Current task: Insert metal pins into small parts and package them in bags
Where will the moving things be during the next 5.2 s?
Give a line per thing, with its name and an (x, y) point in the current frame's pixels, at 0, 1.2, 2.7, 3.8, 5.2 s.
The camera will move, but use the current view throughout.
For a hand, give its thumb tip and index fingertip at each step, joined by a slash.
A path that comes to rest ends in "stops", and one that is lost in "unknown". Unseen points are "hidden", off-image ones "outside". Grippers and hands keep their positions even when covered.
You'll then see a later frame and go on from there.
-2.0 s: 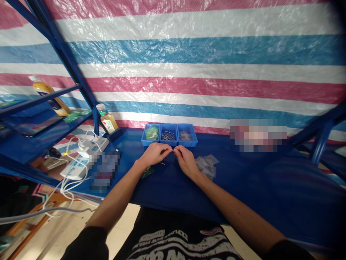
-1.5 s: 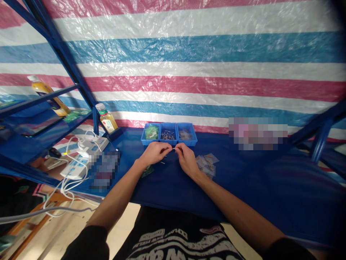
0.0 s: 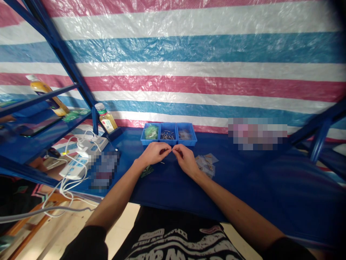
thin metal pin: hidden hidden (163, 156) (166, 156) (173, 146)
left hand: (171, 151)/(172, 152) (170, 149)/(171, 151) (166, 143)/(166, 144) (169, 147)/(172, 146) (170, 148)/(172, 147)
right hand: (175, 151)/(172, 152) (175, 150)/(173, 149) (177, 146)/(177, 156) (168, 157)/(167, 158) (177, 148)/(175, 149)

